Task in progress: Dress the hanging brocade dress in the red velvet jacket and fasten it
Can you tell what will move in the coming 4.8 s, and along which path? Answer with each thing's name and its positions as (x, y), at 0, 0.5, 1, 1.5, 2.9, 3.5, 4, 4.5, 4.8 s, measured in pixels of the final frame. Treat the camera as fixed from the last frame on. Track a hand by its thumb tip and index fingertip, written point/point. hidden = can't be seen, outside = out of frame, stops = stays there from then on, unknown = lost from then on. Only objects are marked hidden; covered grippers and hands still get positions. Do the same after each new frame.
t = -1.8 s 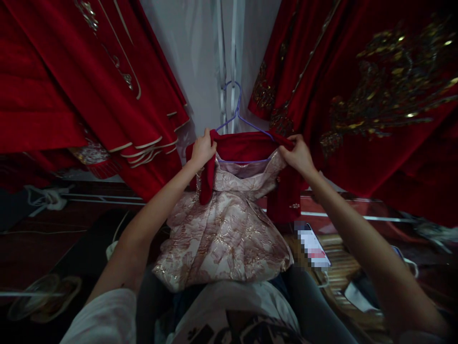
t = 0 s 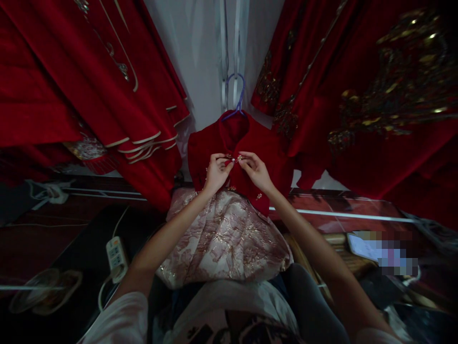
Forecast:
left hand: (232, 163)/(224, 157) (232, 166)/(235, 163) (236, 164)/(234, 164) (238, 163)/(234, 164) (241, 175)/(249, 177) (214, 177)/(215, 176) (213, 171)/(209, 166) (212, 169)/(211, 165) (212, 167)/(211, 165)
right hand: (240, 162)/(239, 154) (239, 156)/(239, 153) (237, 159)/(237, 155) (239, 160)/(239, 155) (250, 175)/(254, 166) (223, 180)/(225, 174) (222, 173)/(228, 168) (217, 165)/(216, 162) (217, 164)/(216, 162)

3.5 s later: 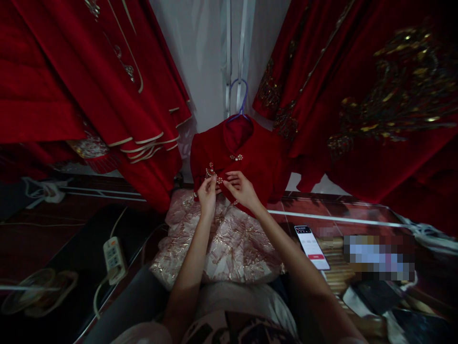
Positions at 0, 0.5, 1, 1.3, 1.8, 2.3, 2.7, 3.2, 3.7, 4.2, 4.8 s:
left hand: (216, 178)/(216, 178) (215, 172)/(211, 167) (214, 170)/(213, 167) (214, 169)/(213, 167) (216, 186)/(216, 180) (212, 185)/(201, 173) (220, 186)/(215, 179) (210, 188)/(205, 184) (220, 195)/(218, 190) stops
right hand: (226, 182)/(227, 176) (224, 175)/(230, 170) (219, 167)/(218, 163) (219, 166)/(218, 164) (229, 182)/(227, 179) (232, 197)/(231, 191) (228, 197)/(231, 194) (240, 191)/(242, 188) (232, 197)/(232, 193) (226, 193)/(225, 189) (224, 192)/(222, 188)

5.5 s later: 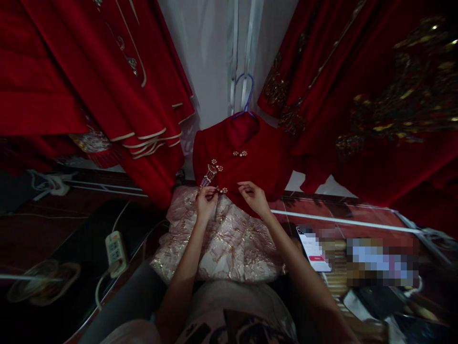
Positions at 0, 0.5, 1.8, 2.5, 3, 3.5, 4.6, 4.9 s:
red velvet jacket: (240, 158) (240, 158) (241, 158) (241, 157) (241, 157) (241, 157) (241, 137) (246, 136)
left hand: (216, 193)/(214, 189) (220, 194)/(221, 191) (218, 182)/(220, 180) (221, 164)/(223, 167) (241, 157)/(243, 152) (243, 156)/(245, 154) (200, 137)/(201, 123) (197, 130)/(196, 119)
right hand: (239, 190)/(237, 184) (229, 197)/(229, 189) (234, 195)/(233, 192) (238, 193)/(237, 191) (243, 197)/(242, 197) (244, 198)/(243, 198) (254, 142)/(270, 140) (281, 133)/(287, 139)

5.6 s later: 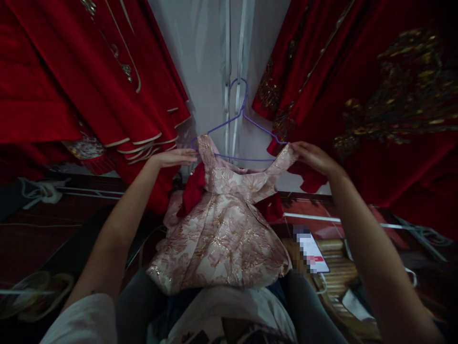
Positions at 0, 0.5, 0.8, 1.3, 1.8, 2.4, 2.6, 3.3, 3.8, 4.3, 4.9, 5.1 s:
left hand: (196, 162)/(201, 157) (208, 136)/(209, 138) (194, 149)/(192, 153) (244, 166)/(243, 169) (244, 168)/(242, 172) (242, 158)/(243, 161) (206, 144)/(205, 146) (190, 140)/(193, 145) (188, 142)/(191, 148) (196, 155)/(198, 155) (197, 170)/(194, 174) (197, 168)/(196, 168)
right hand: (292, 144)/(288, 149) (296, 147)/(293, 147) (291, 165)/(291, 168) (294, 146)/(291, 146) (308, 151)/(306, 153) (279, 133)/(277, 135) stops

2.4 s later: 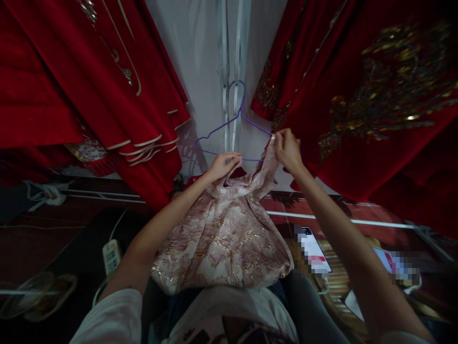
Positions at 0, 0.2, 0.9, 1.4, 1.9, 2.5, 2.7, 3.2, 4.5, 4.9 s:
red velvet jacket: (192, 183) (192, 183) (192, 183) (192, 183) (192, 183) (190, 188) (187, 185) hidden (211, 150) (211, 151)
left hand: (240, 158)/(242, 161) (205, 145)/(204, 146) (189, 141)/(192, 146) (187, 144)/(191, 149) (196, 156)/(197, 156) (196, 171)/(194, 175) (197, 169)/(196, 169) unknown
right hand: (277, 133)/(274, 135) (278, 133)/(277, 135) (278, 133)/(278, 135) (277, 133)/(277, 134) (278, 133)/(278, 135) (278, 133)/(278, 136) (278, 133)/(278, 136) (282, 131)/(282, 132) (238, 163)/(240, 167) (241, 153)/(244, 156)

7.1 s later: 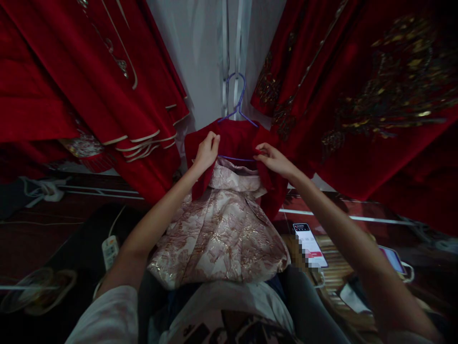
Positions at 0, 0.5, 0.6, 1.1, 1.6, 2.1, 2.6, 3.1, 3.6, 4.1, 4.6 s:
red velvet jacket: (235, 143) (235, 153) stops
left hand: (224, 137)/(221, 144) (228, 157)/(233, 150) (232, 162)/(234, 151) (234, 164)/(233, 162) (235, 163)/(236, 162) (238, 163)/(238, 164) (236, 167)/(238, 165) (231, 183)/(228, 174) (215, 178)/(214, 177) (214, 173)/(212, 168) (214, 173)/(216, 164)
right hand: (254, 156)/(255, 150) (237, 165)/(241, 156) (240, 162)/(241, 157) (238, 161)/(240, 157) (239, 160)/(239, 158) (238, 161)/(240, 154) unknown

